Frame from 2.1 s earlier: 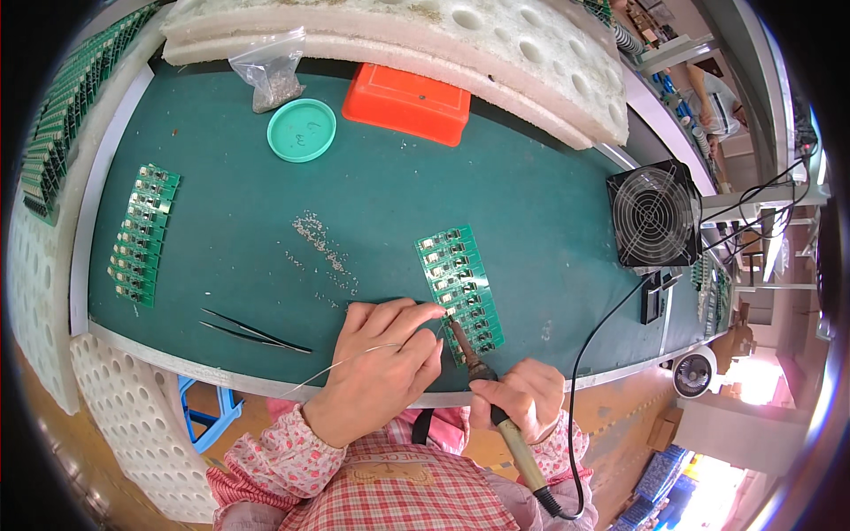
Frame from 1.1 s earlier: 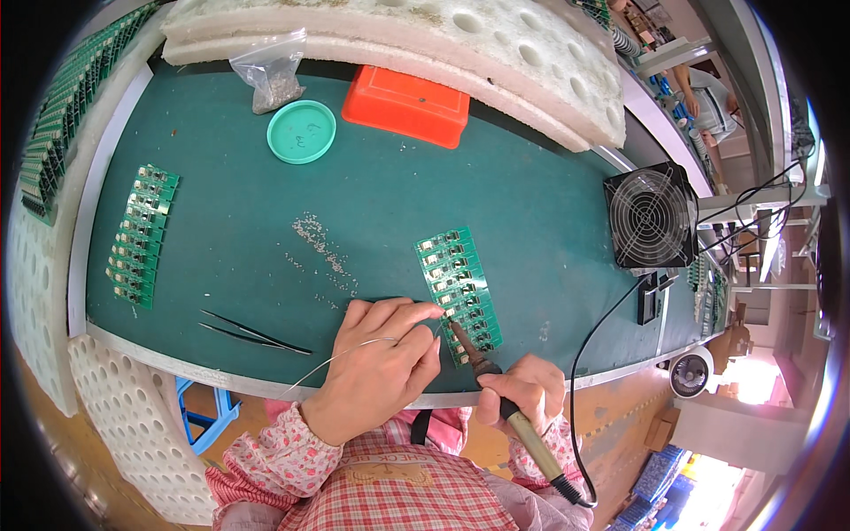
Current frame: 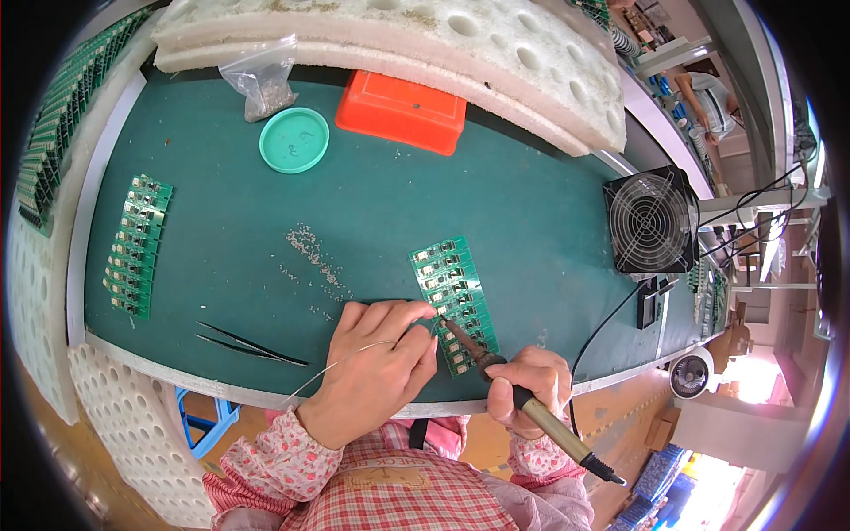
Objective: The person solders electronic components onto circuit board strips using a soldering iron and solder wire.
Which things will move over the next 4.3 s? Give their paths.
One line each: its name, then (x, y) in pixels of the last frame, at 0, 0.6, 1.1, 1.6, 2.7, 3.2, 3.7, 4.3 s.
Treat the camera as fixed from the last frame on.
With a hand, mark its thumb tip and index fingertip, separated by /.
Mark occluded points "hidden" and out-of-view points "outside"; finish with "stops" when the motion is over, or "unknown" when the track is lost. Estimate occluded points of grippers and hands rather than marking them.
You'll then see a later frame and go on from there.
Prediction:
soldering iron: (522, 397) (491, 411) (531, 399) (527, 388) (531, 390) (539, 365) (545, 352) (561, 350)
right hand: (481, 378)/(498, 371) (462, 380)/(472, 378) (491, 374)/(508, 370) (486, 363)/(507, 356) (484, 368)/(499, 362) (515, 343)/(518, 339) (527, 332)/(528, 334) (561, 331)/(552, 331)

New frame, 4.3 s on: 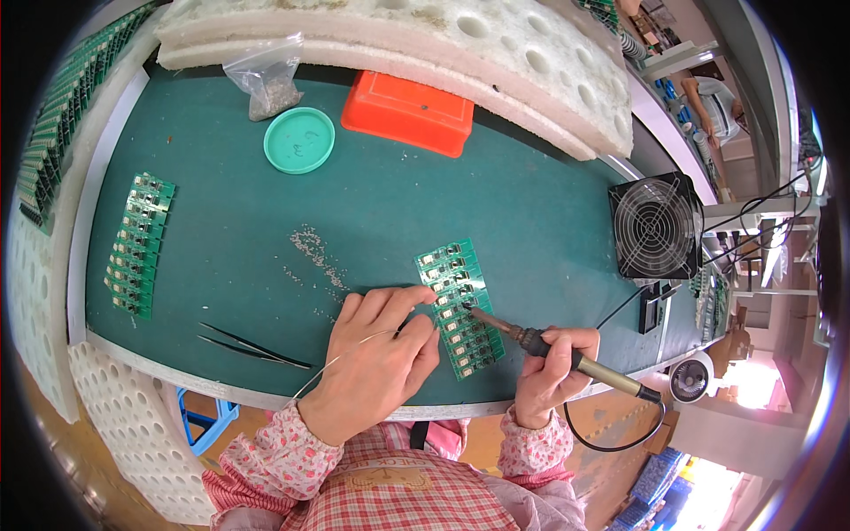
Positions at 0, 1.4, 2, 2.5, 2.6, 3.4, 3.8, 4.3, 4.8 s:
soldering iron: (563, 354) (517, 404) (527, 416) (545, 387) (541, 388) (498, 402) (522, 404) (525, 383) (511, 381)
green circuit board strip: (461, 307) (468, 325) stops
left hand: (424, 339)/(416, 337) (434, 348)/(418, 354) (430, 344)/(415, 354) (427, 339)/(417, 337) (427, 337)/(415, 335) (427, 336)/(416, 337) (425, 336)/(412, 336) (424, 324)/(415, 320) (426, 323)/(416, 319)
right hand: (564, 336)/(555, 335) (480, 380)/(496, 375) (488, 386)/(505, 384) (513, 363)/(529, 359) (505, 363)/(521, 359) (465, 369)/(477, 367) (475, 377)/(492, 370) (486, 357)/(504, 351) (471, 356)/(490, 348)

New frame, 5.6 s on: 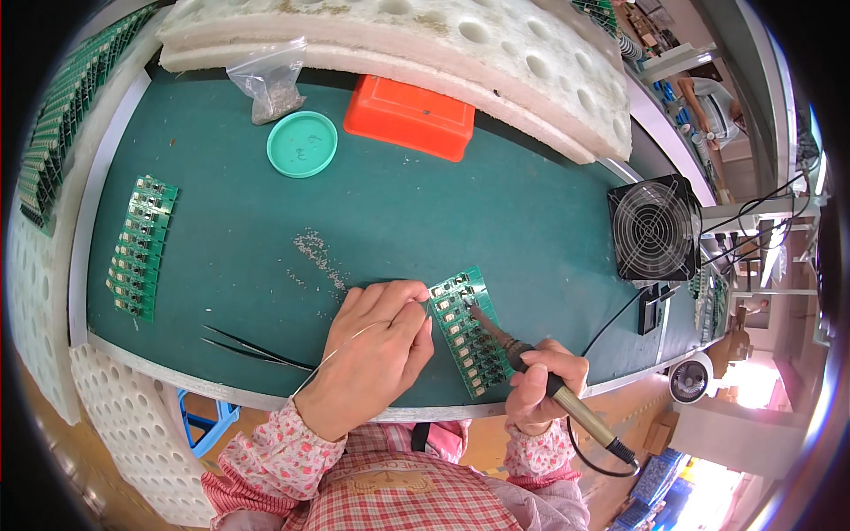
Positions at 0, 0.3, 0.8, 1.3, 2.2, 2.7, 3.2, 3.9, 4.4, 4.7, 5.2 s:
soldering iron: (550, 382) (540, 384) (509, 394) (487, 397) (533, 374) (527, 371) (518, 376) (526, 375) (515, 377) (502, 387) (551, 392)
solder wire: (361, 331) (358, 331) (353, 329) (391, 399) (348, 340) (359, 342) stops
left hand: (424, 328)/(416, 320) (420, 328)/(408, 336) (419, 316)/(415, 323) (452, 402)/(442, 389) (406, 331)/(395, 352) (412, 336)/(399, 360) (414, 334)/(401, 358) (419, 332)/(408, 349) (421, 331)/(413, 346) stops
right hand: (512, 362)/(528, 356) (513, 360)/(530, 348) (478, 379)/(504, 363) (461, 411)/(473, 395) (524, 359)/(516, 351) (515, 356)/(508, 347) (492, 364)/(501, 354) (516, 363)/(510, 354) (479, 358)/(500, 351) (463, 366)/(485, 358) (549, 379)/(541, 368)

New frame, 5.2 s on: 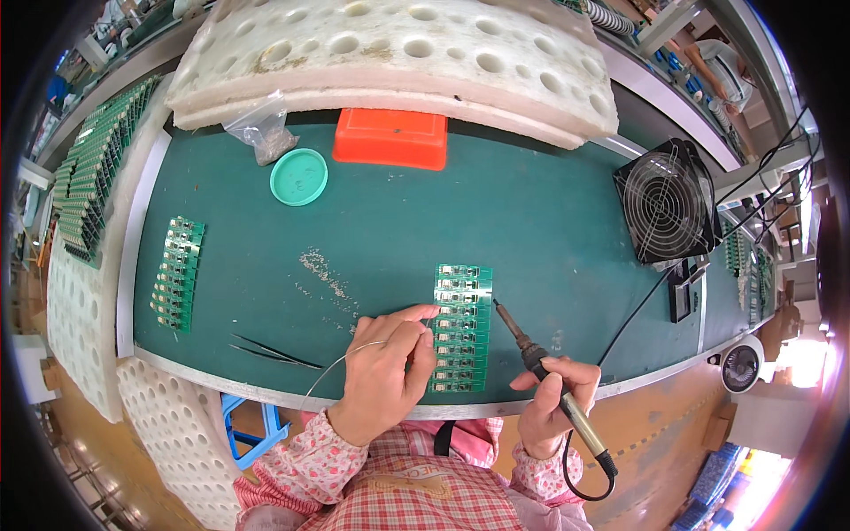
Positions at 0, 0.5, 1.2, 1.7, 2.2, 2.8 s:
soldering iron: (555, 388) (531, 373) (524, 378) (509, 372) (492, 373) (495, 366)
solder wire: (365, 344) (365, 342) (352, 344) (351, 359) (356, 375) (355, 362)
left hand: (424, 332)/(418, 347) (416, 333)/(412, 342) (407, 338)/(408, 334) (398, 348)/(405, 342) (404, 364)/(410, 355) (405, 353)/(409, 348)
right hand: (550, 374)/(547, 364) (503, 357)/(517, 344) (499, 375)/(512, 360) (480, 377)/(497, 357) (458, 387)/(481, 356) (463, 375)/(486, 350)

